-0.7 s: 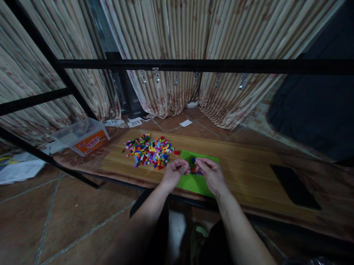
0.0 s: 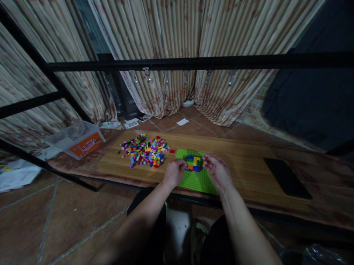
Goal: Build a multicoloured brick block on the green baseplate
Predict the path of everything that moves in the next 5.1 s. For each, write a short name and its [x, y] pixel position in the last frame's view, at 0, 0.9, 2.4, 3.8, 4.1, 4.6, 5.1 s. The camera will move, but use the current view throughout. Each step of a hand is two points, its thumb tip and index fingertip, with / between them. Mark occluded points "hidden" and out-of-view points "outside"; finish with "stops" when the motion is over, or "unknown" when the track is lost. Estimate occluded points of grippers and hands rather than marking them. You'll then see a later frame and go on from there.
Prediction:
small pink brick: [205, 158] [199, 162] [194, 161] [199, 161] [199, 161] hidden hidden
left hand: [184, 166]/[188, 166] [186, 166]/[188, 165] [187, 163]/[189, 161] [187, 168]/[188, 168] [189, 167]/[188, 166] [194, 166]/[185, 165] [185, 160]/[184, 162]
right hand: [207, 156]/[207, 157] [202, 158]/[203, 158] [194, 162]/[195, 159] [198, 160]/[196, 161] [198, 160]/[196, 161] [199, 163]/[199, 161] [200, 163]/[199, 161]

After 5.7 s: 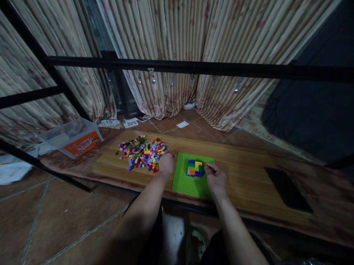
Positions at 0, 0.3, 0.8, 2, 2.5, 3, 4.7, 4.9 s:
red brick: [181, 158] [185, 159] [190, 160] stops
left hand: [171, 159]/[175, 157] [184, 161]/[186, 155] [188, 162]/[192, 157] [184, 161]/[188, 154] [189, 160]/[191, 160] [188, 160]/[190, 158] [159, 142]/[158, 140] [159, 143]/[157, 144]
right hand: [206, 166]/[204, 165] [209, 165]/[207, 163] [206, 165]/[204, 164] [195, 167]/[193, 161] [195, 167]/[193, 161] [195, 168]/[192, 161] [199, 162]/[197, 159] [200, 162]/[197, 159]

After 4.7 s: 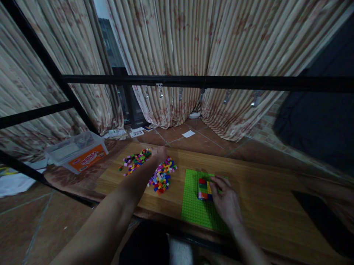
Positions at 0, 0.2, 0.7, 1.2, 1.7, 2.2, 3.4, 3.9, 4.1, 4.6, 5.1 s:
red brick: hidden hidden [186, 166] [210, 182] [212, 181] [207, 184] [203, 181] [202, 182] [203, 182] [202, 184] [221, 192]
left hand: [166, 156]/[165, 154] [166, 157]/[164, 158] [188, 165]/[188, 163] [209, 181]/[209, 174] [194, 176]/[198, 176] [197, 180]/[201, 179] [202, 188]/[201, 183] [201, 189]/[203, 181] [199, 188]/[202, 181] [197, 184]/[202, 180] [198, 184]/[203, 181]
right hand: [213, 183]/[210, 178] [213, 184]/[210, 179] [215, 183]/[210, 178] [212, 186]/[209, 178] [214, 185]/[212, 177] [208, 188]/[206, 180] [209, 186]/[205, 178] [216, 185]/[212, 179] [216, 186]/[211, 180] [203, 190]/[204, 185] [223, 195]/[220, 191]

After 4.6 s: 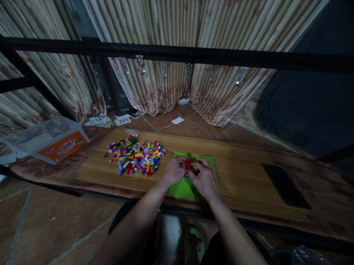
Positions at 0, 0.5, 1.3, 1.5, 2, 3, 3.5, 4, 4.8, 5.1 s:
red brick: [188, 164] [205, 170] [199, 174] stops
light blue brick: hidden hidden hidden hidden hidden hidden [154, 146] [193, 165] [201, 168] [212, 164]
left hand: [183, 165]/[188, 161] [184, 164]/[189, 162] [198, 175]/[201, 173] [198, 174]/[200, 177] [190, 173]/[197, 166] [146, 151]/[147, 148] [156, 149]/[157, 145] [194, 164]/[192, 161] [198, 168]/[194, 167] [183, 162]/[183, 161]
right hand: [188, 169]/[189, 165] [206, 172]/[203, 168] [202, 176]/[199, 171] [203, 176]/[199, 171] [210, 173]/[210, 164] [199, 164]/[197, 162] [198, 163]/[196, 161] [192, 169]/[191, 161] [200, 171]/[199, 167] [211, 165]/[211, 159]

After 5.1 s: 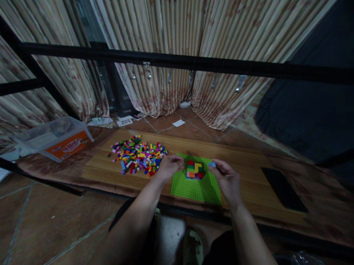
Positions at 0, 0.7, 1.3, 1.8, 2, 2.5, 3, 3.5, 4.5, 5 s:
light blue brick: [212, 165] [202, 163] [197, 163] stops
light blue brick: hidden hidden hidden hidden hidden hidden hidden hidden [181, 160] [191, 171]
left hand: [184, 162]/[184, 162] [183, 167]/[185, 163] [184, 168]/[187, 161] [185, 170]/[195, 162] [188, 168]/[194, 163] [190, 168]/[193, 162] [190, 167]/[193, 164] [186, 170]/[192, 161] [180, 164]/[186, 160] [189, 175]/[196, 166]
right hand: [211, 166]/[211, 161] [202, 165]/[202, 162] [197, 164]/[196, 162] [196, 164]/[195, 162] [197, 164]/[195, 162] [196, 164]/[194, 162] [198, 161]/[195, 162] [198, 159]/[197, 162] [202, 158]/[199, 158] [207, 158]/[204, 158]

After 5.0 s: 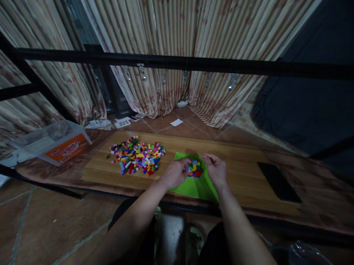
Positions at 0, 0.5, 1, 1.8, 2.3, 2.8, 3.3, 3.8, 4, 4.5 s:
small bunch of pink, red and green bricks: hidden hidden hidden hidden hidden hidden hidden hidden [149, 147] [188, 156]
left hand: [187, 172]/[193, 163] [190, 173]/[198, 164] [191, 173]/[196, 158] [189, 172]/[194, 156] [180, 174]/[185, 164] [184, 176]/[187, 166] [141, 147]/[137, 140] [141, 151]/[141, 144] [152, 150]/[154, 147] [187, 161]/[192, 152]
right hand: [204, 155]/[201, 156] [202, 157]/[199, 157] [195, 170]/[197, 172] [202, 164]/[202, 170] [202, 168]/[197, 167] [203, 168]/[199, 166] [203, 168]/[201, 167] [203, 166]/[201, 166] [205, 160]/[203, 159] [189, 161]/[190, 155]

